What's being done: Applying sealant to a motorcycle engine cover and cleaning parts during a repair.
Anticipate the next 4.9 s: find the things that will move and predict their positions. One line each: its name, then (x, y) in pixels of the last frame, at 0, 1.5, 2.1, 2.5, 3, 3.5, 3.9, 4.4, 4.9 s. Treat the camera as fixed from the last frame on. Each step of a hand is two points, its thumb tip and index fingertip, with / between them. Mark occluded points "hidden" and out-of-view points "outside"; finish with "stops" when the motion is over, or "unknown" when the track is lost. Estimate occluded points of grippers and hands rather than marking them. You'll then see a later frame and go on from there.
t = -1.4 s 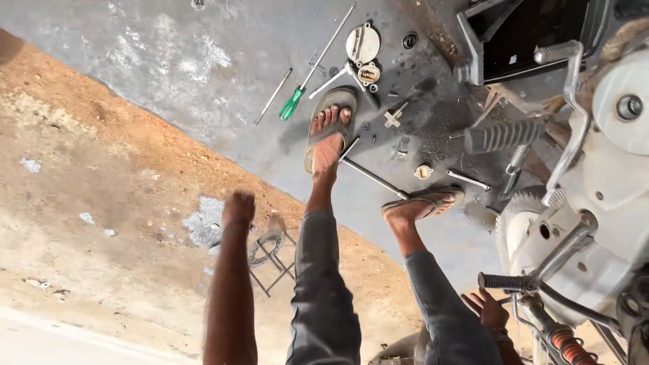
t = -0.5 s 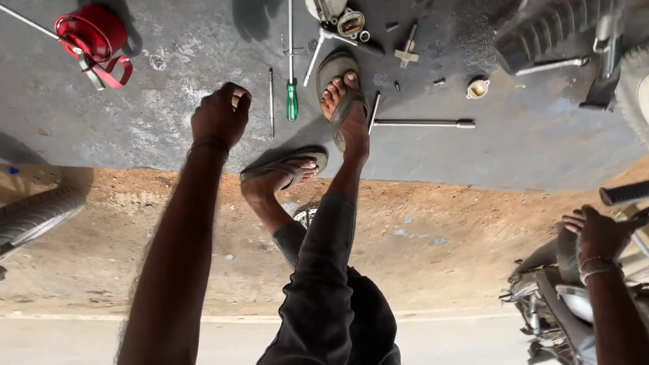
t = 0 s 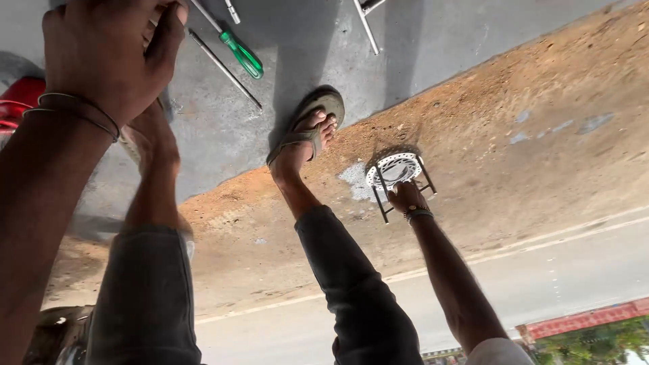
metal stool with brake-disc seat: (396, 177) (215, 126) (238, 187) (252, 223) stops
red and white sealant tube: hidden hidden hidden hidden hidden outside outside (357, 298) (339, 174)
left hand: (176, 23)/(169, 20) (377, 51)/(374, 32) (400, 162)/(400, 140) (395, 161)/(404, 132) (495, 314)/(632, 316) unknown
right hand: (391, 192)/(398, 188) (350, 64)/(368, 58) (411, 27)/(429, 20) (415, 1)/outside (484, 101)/(509, 152) outside outside (350, 228)/(323, 193) (357, 203)/(344, 168)

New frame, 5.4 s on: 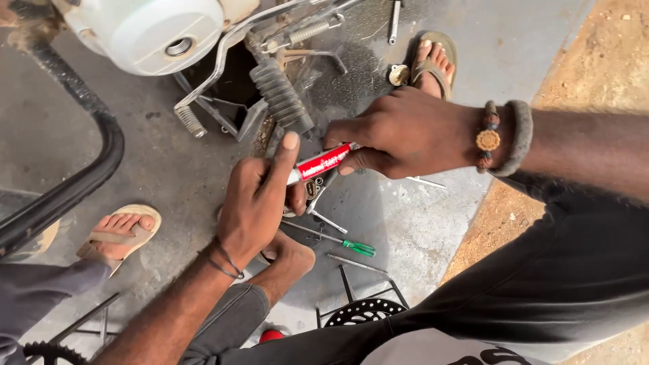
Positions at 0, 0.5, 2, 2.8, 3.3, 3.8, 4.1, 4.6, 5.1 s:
red and white sealant tube: (321, 163) (333, 156) (360, 170) (373, 185) stops
small oval metal engine cover: (399, 74) (399, 74) hidden (345, 136) (359, 180) (340, 171) (338, 167) (319, 149) (351, 168)
left hand: (294, 142)/(291, 198) (299, 151)/(312, 196) (340, 157)/(337, 177) (306, 93)/(370, 100) (260, 190)/(347, 65) (208, 184)/(348, 112) (223, 187)/(355, 135) (231, 165)/(309, 110) (350, 210)/(366, 143)
right hand: (347, 171)/(338, 152) (357, 162)/(348, 148) (397, 68)/(393, 53) (386, 110)/(390, 105) (395, 188)/(399, 160) (392, 167)/(420, 147) (439, 181)/(446, 133) (383, 178)/(371, 139) (396, 175)/(423, 148)

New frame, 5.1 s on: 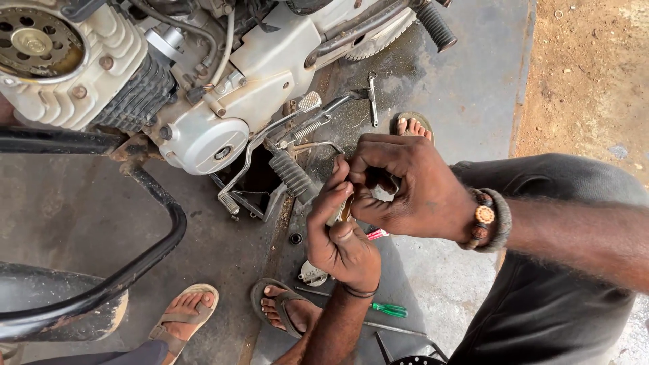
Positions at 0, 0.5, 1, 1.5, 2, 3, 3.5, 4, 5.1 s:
small oval metal engine cover: (343, 209) (321, 198) (328, 206) (336, 205) (344, 206) (341, 202) (352, 207) (348, 208) (352, 214)
left hand: (335, 218)/(343, 189) (281, 193)/(314, 170) (285, 191)/(323, 171) (302, 185)/(333, 171) (305, 182)/(338, 171) (309, 181)/(347, 171) (317, 183)/(358, 171) (318, 181)/(358, 175) (321, 178)/(351, 167)
right hand: (359, 201)/(365, 184) (363, 194)/(356, 174) (355, 203)/(341, 187) (365, 198)/(334, 182) (367, 194)/(335, 180) (377, 204)/(356, 190) (382, 196)/(358, 187) (392, 195)/(355, 193) (380, 198)/(348, 195)

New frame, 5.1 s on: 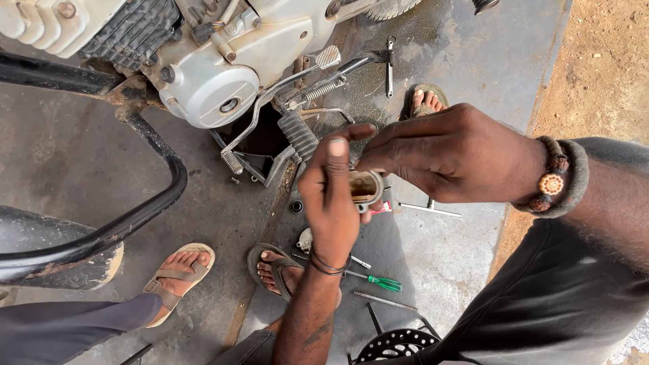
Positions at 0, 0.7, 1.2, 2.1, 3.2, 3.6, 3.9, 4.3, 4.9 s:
small oval metal engine cover: (363, 188) (353, 185) (347, 183) (338, 182) (346, 189) (351, 187) (357, 193) (357, 183) (381, 158)
left hand: (336, 143)/(368, 135) (318, 140)/(353, 125) (314, 155)/(350, 143) (297, 156)/(341, 144) (313, 152)/(362, 152) (319, 149)/(367, 148) (329, 153)/(372, 145) (319, 162)/(359, 131) (369, 166)/(364, 137)
right hand: (397, 175)/(364, 166) (399, 184)/(365, 168) (392, 178)/(359, 158) (384, 195)/(351, 168) (383, 194)/(364, 174) (392, 199)/(369, 174) (392, 195)/(371, 177) (387, 169)/(384, 159) (395, 162)/(388, 139)

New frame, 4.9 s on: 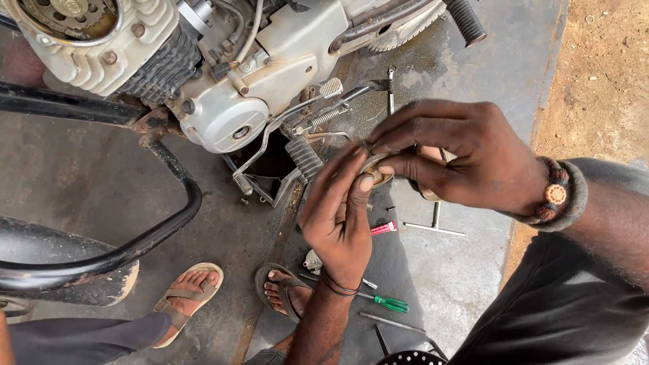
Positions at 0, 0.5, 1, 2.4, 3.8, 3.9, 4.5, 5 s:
small oval metal engine cover: (376, 170) (375, 167) (388, 142) (379, 165) (395, 166) (399, 168) (400, 176) (404, 172)
left hand: (366, 178)/(359, 151) (342, 180)/(337, 176) (393, 178)/(371, 164) (385, 193)/(382, 164) (367, 191)/(380, 172) (374, 198)/(388, 177) (381, 207)/(395, 186) (361, 168)/(362, 155)
right hand: (389, 173)/(380, 152) (384, 157)/(387, 143) (400, 123)/(403, 122) (386, 150)/(397, 149) (401, 152)/(406, 153) (404, 153)/(408, 156) (401, 160)/(401, 166) (407, 156)/(402, 155)

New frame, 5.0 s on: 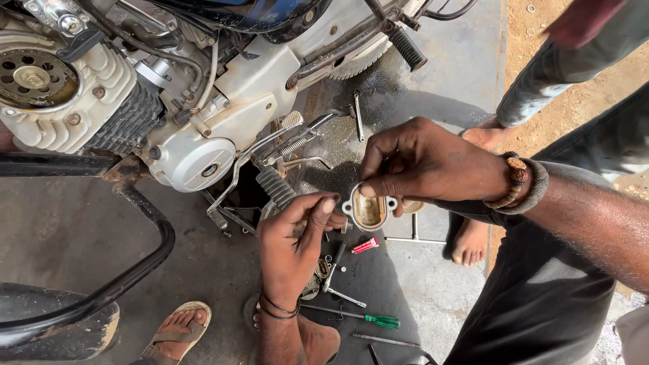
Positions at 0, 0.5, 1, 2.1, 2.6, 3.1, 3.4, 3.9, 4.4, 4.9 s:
small oval metal engine cover: (369, 207) (358, 195) (367, 199) (319, 238) (338, 259) (293, 284) (311, 247) (342, 266) (344, 257) (339, 266)
pink cloth rag: (583, 20) (583, 20) (583, 20) (404, 213) (353, 248) (335, 250) (367, 273) (343, 223) (383, 266) (361, 241)
left hand: (330, 205)/(331, 192) (350, 207)/(341, 210) (318, 195)/(320, 211) (267, 226)/(334, 218) (307, 250)/(344, 245) (233, 287)/(299, 274) (246, 249)/(315, 232) (319, 237)/(333, 245) (332, 261)/(339, 242) (326, 249)/(333, 237)
right hand: (368, 192)/(366, 190) (360, 194)/(364, 181) (366, 191)/(368, 182) (421, 219)/(437, 207) (358, 258)/(349, 240) (359, 279)/(354, 269) (368, 244)/(364, 234) (351, 249)/(352, 233) (362, 251)/(372, 244) (362, 255)/(362, 244)

